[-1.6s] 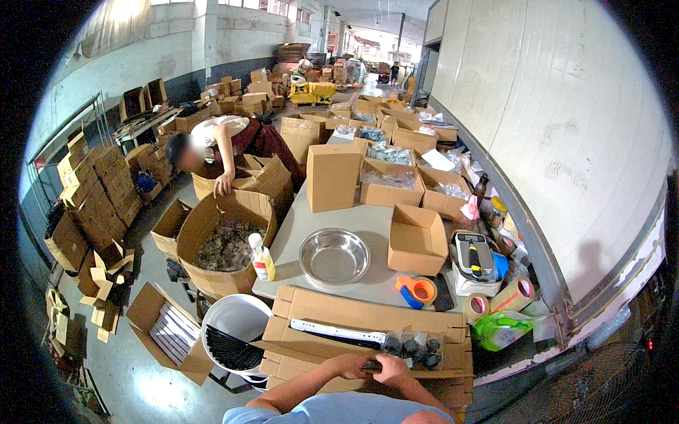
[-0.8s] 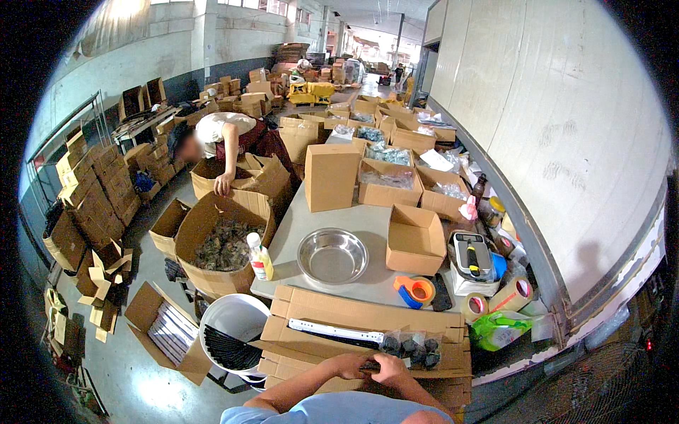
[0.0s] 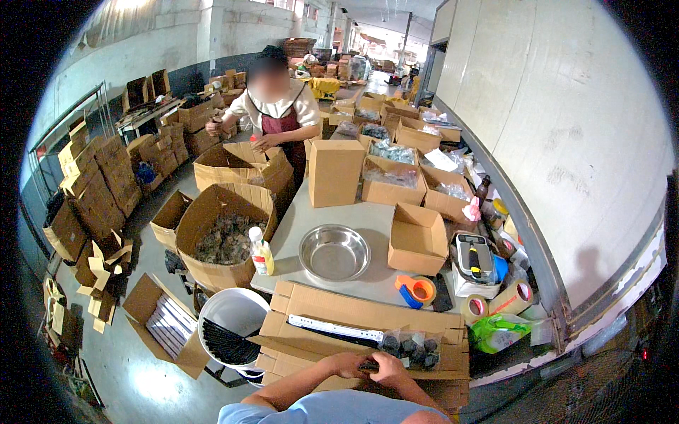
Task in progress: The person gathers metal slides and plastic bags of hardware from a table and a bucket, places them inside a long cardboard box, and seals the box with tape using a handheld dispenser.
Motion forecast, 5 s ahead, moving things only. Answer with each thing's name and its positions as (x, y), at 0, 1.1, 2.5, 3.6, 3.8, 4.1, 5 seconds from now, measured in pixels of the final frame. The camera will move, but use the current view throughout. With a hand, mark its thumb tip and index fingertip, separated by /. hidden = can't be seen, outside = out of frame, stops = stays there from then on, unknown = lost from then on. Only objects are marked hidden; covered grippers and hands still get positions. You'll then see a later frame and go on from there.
bunch of black bent metal rods: hidden (334, 261) (416, 311) hidden hidden hidden hidden
small clear bag of screws: (368, 366) (366, 351) hidden (377, 358) (376, 357) (376, 356) (370, 360)
right hand: (370, 373)/(372, 359) (355, 272)/(354, 258) (422, 328)/(424, 323) (404, 354)/(404, 339) (405, 351)/(406, 339) (409, 344)/(405, 337) (396, 360)/(396, 357)

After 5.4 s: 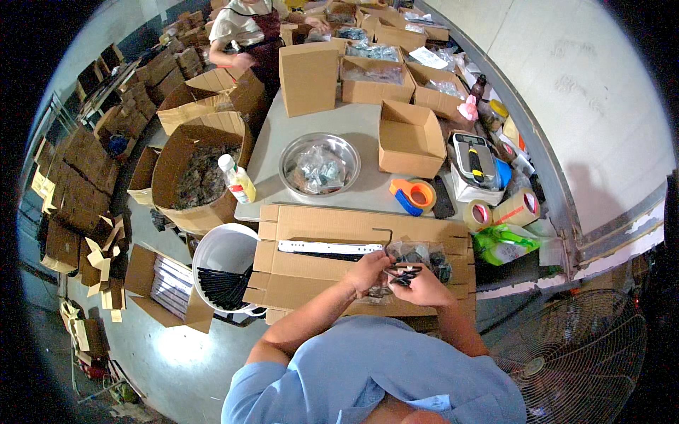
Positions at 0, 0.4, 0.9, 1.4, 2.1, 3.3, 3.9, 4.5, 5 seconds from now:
stainless steel bowl: (319, 166) (319, 166) (319, 166) (319, 166) (319, 166) (319, 166) (318, 163) (310, 226) (348, 223)
bunch of black bent metal rods: (401, 273) (379, 266) (391, 268) (384, 271) (392, 265) (401, 264) hidden hidden hidden
bunch of clear hardware bags: (319, 170) (319, 170) (319, 170) (319, 170) (319, 170) (319, 170) (319, 170) (320, 239) (329, 258)
small clear bag of screws: (371, 294) (371, 294) (371, 294) (371, 294) (371, 294) (380, 271) (367, 267) (362, 277) (361, 281)
long cardboard box: (356, 261) (356, 261) (356, 261) (356, 261) (356, 261) (359, 258) (344, 265) (343, 270) (345, 265)
left hand: (390, 261)/(394, 264) (365, 242)/(368, 246) (383, 258)/(389, 249) (387, 267)/(390, 260) (388, 280)/(389, 265) (368, 293)/(378, 280) (373, 290)/(379, 283) (369, 289)/(371, 286) (367, 291)/(370, 284)
right hand: (391, 287)/(389, 278) (393, 288)/(396, 280) (390, 254)/(389, 254) (387, 257)/(385, 256) (404, 242)/(394, 250) (399, 275)/(404, 257) (341, 189)/(335, 189) (366, 242)/(363, 222) (404, 233)/(399, 206)

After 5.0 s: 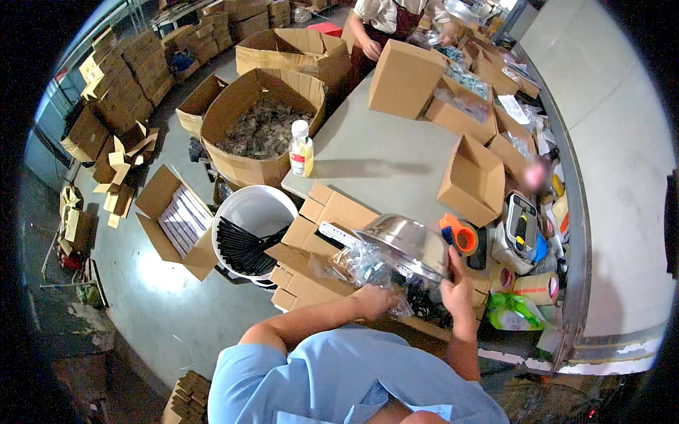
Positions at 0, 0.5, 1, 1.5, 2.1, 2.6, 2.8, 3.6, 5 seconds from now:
stainless steel bowl: (405, 246) (411, 176) (410, 170) stops
bunch of clear hardware bags: (363, 265) (361, 261) (363, 265) (346, 264) (350, 264) (356, 264) (359, 268) (367, 272) (367, 272)
long cardboard box: (371, 276) (371, 272) (371, 274) (369, 277) (371, 277) (378, 276) (378, 276) (384, 275) (390, 280)
left hand: (383, 309)/(387, 303) (382, 314)/(398, 301) (385, 310)/(387, 305) (382, 312)/(389, 306) (386, 311)/(399, 304) (378, 294)/(378, 259) (356, 270)/(359, 247) (339, 282)/(348, 244) (349, 272)/(369, 239)
right hand: (444, 273)/(451, 247) (424, 201)/(421, 202) (368, 237)/(364, 228) (357, 259)/(355, 240) (393, 276)/(398, 267) (401, 269)/(404, 268) (404, 277)/(408, 277) (423, 257)/(436, 252) (411, 309)/(432, 282)

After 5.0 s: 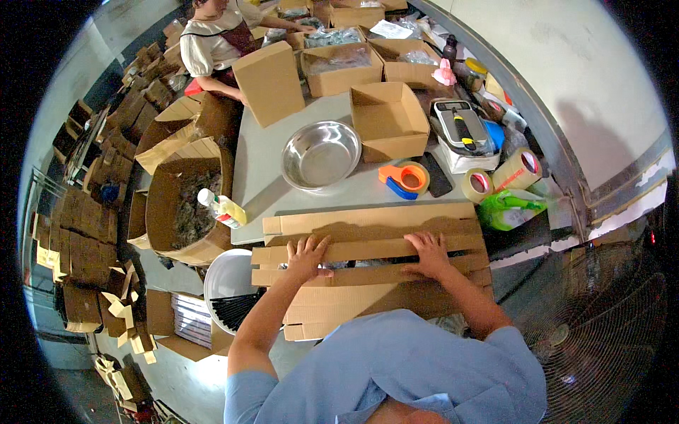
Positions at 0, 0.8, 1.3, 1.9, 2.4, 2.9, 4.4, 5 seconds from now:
long cardboard box: (367, 260) (374, 264) (369, 264) (372, 265) (385, 261) (366, 262) (354, 260) (339, 255)
orange and blue tape dispenser: (404, 180) (404, 180) (400, 176) (438, 253) (436, 307) (416, 323) (396, 248) (385, 231)
left hand: (330, 276)/(326, 237) (402, 284)/(409, 260) (413, 285)/(423, 261) (414, 283)/(418, 264) (423, 278)/(427, 252) (395, 283)/(410, 256) (340, 279)/(347, 240) (290, 263)/(262, 268)
right hand: (405, 271)/(407, 235) (424, 275)/(423, 239) (407, 203)/(401, 178) (433, 245)/(433, 237) (437, 295)/(437, 289) (412, 316)/(411, 302) (369, 270)/(375, 248) (278, 262)/(267, 257)

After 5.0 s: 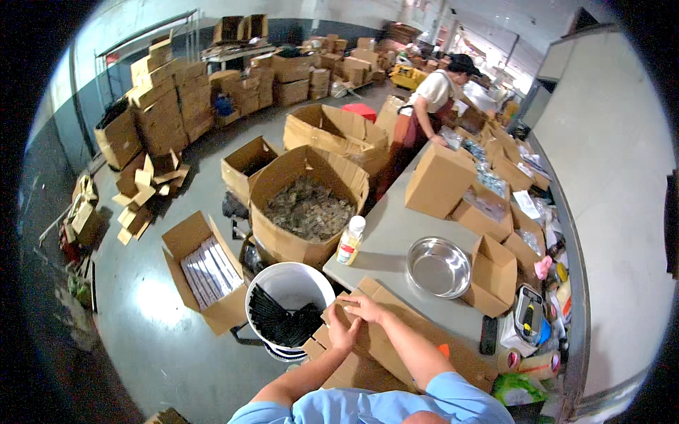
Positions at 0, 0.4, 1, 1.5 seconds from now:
orange and blue tape dispenser: (445, 351) (445, 351) (435, 360) (368, 316)
left hand: (358, 320)/(332, 304) (349, 315)/(340, 316) (354, 314)/(349, 316) (341, 290)/(353, 301)
right hand: (346, 311)/(339, 299) (344, 303)/(352, 305) (409, 377)/(420, 365) (371, 335)/(376, 314)

